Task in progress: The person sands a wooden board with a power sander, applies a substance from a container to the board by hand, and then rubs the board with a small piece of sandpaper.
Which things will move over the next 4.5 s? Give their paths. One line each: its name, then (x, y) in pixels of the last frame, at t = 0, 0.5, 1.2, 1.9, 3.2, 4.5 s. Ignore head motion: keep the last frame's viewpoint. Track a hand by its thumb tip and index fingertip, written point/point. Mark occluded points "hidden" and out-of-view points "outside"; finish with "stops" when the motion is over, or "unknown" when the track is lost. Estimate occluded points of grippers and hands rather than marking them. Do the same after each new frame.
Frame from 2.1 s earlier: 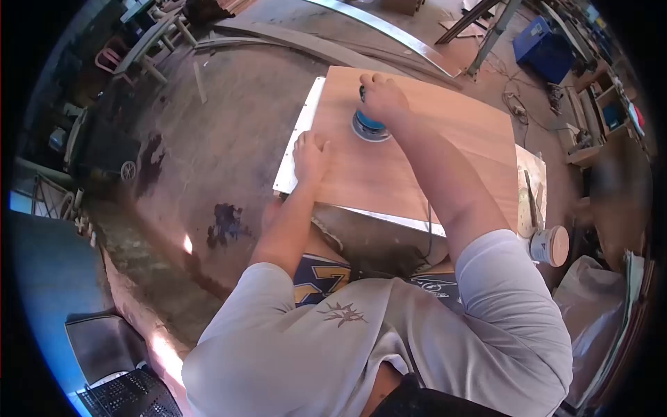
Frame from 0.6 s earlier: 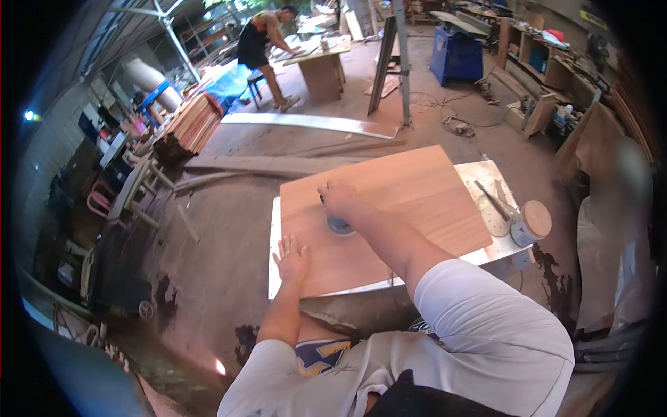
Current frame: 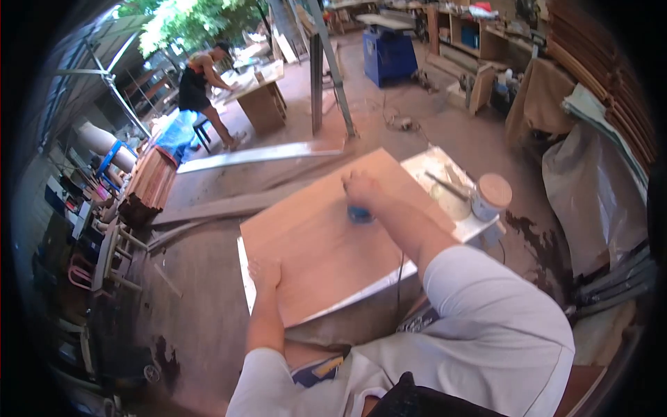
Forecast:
teal and black orbital sander: (360, 208) (392, 188) (402, 171) (341, 204) (410, 178) (415, 188)
left hand: (278, 259)/(254, 259) (306, 251)/(280, 246) (372, 220)/(349, 205) (328, 252)/(310, 235) (287, 269)/(267, 263) (287, 269)/(267, 263)
right hand: (351, 194)/(347, 182) (386, 174)/(383, 159) (397, 157)/(393, 143) (333, 193)/(326, 181) (404, 165)/(402, 150) (407, 175)/(405, 160)

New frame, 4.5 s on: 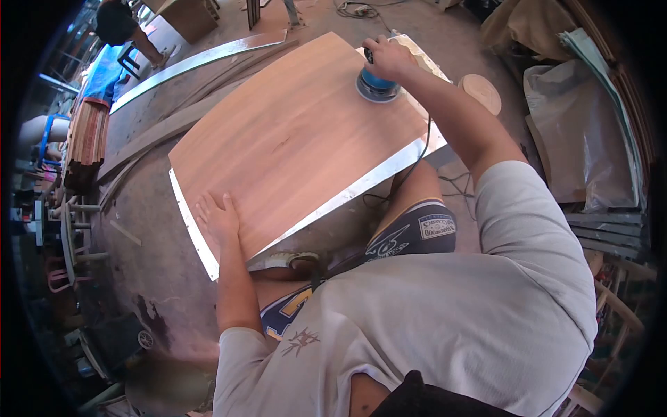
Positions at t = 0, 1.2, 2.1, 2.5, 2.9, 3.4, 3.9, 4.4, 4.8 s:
teal and black orbital sander: (378, 79) (386, 84) (395, 95) (399, 97) (406, 105) (396, 90) (372, 71) (389, 94) (365, 57)
right hand: (369, 63)/(365, 45) (382, 71)/(382, 53) (387, 77)/(385, 58) (390, 84)/(386, 65) (397, 87)/(392, 68) (387, 72)/(385, 53) (366, 52)/(363, 44) (381, 80)/(375, 61) (358, 42)/(354, 26)

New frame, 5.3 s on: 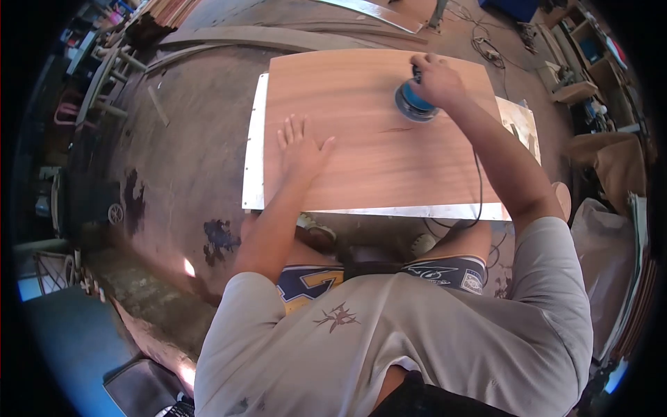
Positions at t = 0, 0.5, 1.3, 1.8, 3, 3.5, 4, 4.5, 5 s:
teal and black orbital sander: (418, 96) (284, 101) (394, 73) (489, 77) (416, 47) (300, 51) (282, 51) (388, 46) (476, 59)
left hand: (331, 140)/(303, 116) (318, 132)/(285, 113) (323, 133)/(295, 116) stops
right hand: (415, 82)/(417, 62) (269, 78)/(265, 68) (391, 48)/(388, 34) (490, 60)/(494, 44) (413, 28)/(410, 14) (289, 28)/(285, 21) (269, 30)/(265, 24) (388, 23)/(382, 12) (478, 44)/(479, 29)

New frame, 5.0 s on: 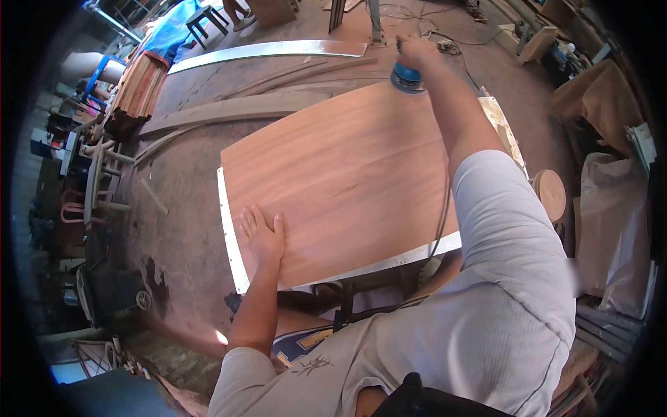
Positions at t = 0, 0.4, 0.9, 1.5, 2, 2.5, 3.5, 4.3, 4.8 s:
teal and black orbital sander: (409, 72) (427, 83) (304, 113) (214, 172) (300, 126) (418, 96) (289, 173) (275, 232) (273, 243)
right hand: (403, 55)/(399, 36) (422, 67)/(420, 48) (294, 102)/(286, 83) (199, 163)/(190, 154) (288, 113)/(277, 93) (411, 82)/(410, 59) (271, 169)/(261, 142) (260, 238)/(250, 217) (533, 171)/(552, 160)

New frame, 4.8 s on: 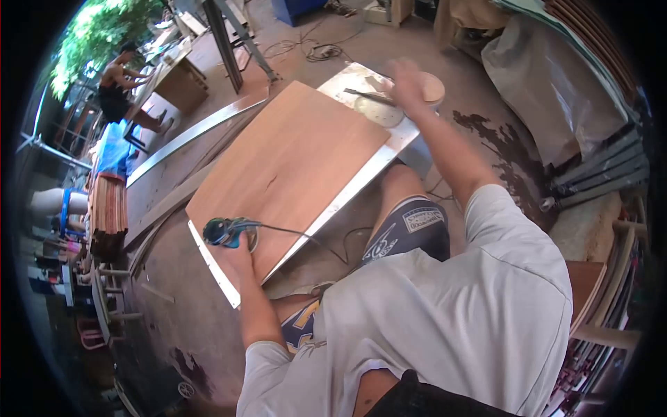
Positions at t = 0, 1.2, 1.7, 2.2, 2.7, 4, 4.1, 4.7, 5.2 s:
teal and black orbital sander: (228, 234) (218, 244) (216, 245) (218, 242) stops
white tub of wood filler: (422, 96) (319, 155) (313, 160) (314, 154) stops
round tan tub lid: (428, 89) (315, 147) (304, 153) (354, 127) (361, 128) stops
small flat rectangular scraper: (377, 85) (377, 85) (377, 85) (377, 85) (377, 85) (371, 99) (366, 109) (334, 129) (306, 150)
left hand: (246, 233)/(225, 230) (234, 245)/(216, 245) (232, 243)/(211, 244) (233, 242)/(214, 242) (233, 239)/(213, 242) (232, 238)/(213, 242) (232, 237)/(213, 241) (233, 243)/(210, 244) (235, 254)/(211, 251)
right hand: (381, 80)/(391, 62) (308, 129)/(315, 128) (277, 148)/(292, 132) (349, 115)/(363, 110) (375, 108)/(375, 104) (363, 99)/(359, 91) (359, 108)/(355, 102) (330, 136)/(322, 130) (322, 143)/(307, 142)

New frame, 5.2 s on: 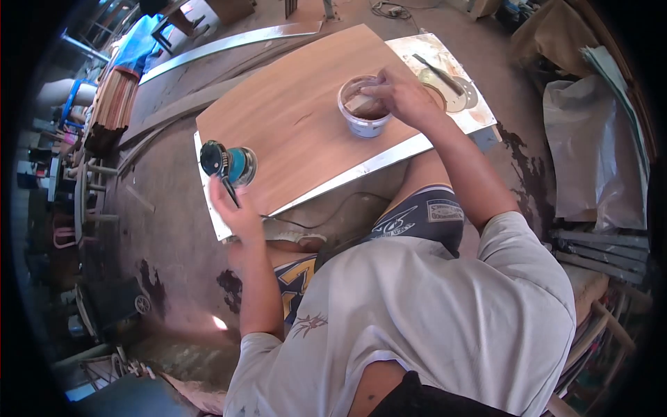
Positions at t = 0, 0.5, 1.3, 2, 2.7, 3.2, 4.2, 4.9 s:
white tub of wood filler: (365, 106) (365, 106) (361, 105) (383, 96) stops
small flat rectangular scraper: (364, 100) (365, 143) (361, 97) (376, 97) (384, 88) (407, 74) (299, 134) (302, 125)
left hand: (242, 187)/(215, 177) (350, 156)/(345, 148) (382, 135)/(359, 101) (402, 128)/(373, 93) (400, 127)/(375, 93) (391, 120)/(367, 99) (283, 158)/(273, 147) (285, 159)/(274, 147)
right hand: (384, 99)/(368, 92) (375, 148)/(380, 108) (365, 92)/(366, 81) (381, 96)/(375, 90) (390, 84)/(389, 85) (413, 72)/(408, 74) (310, 140)/(299, 136) (308, 124)/(300, 122)

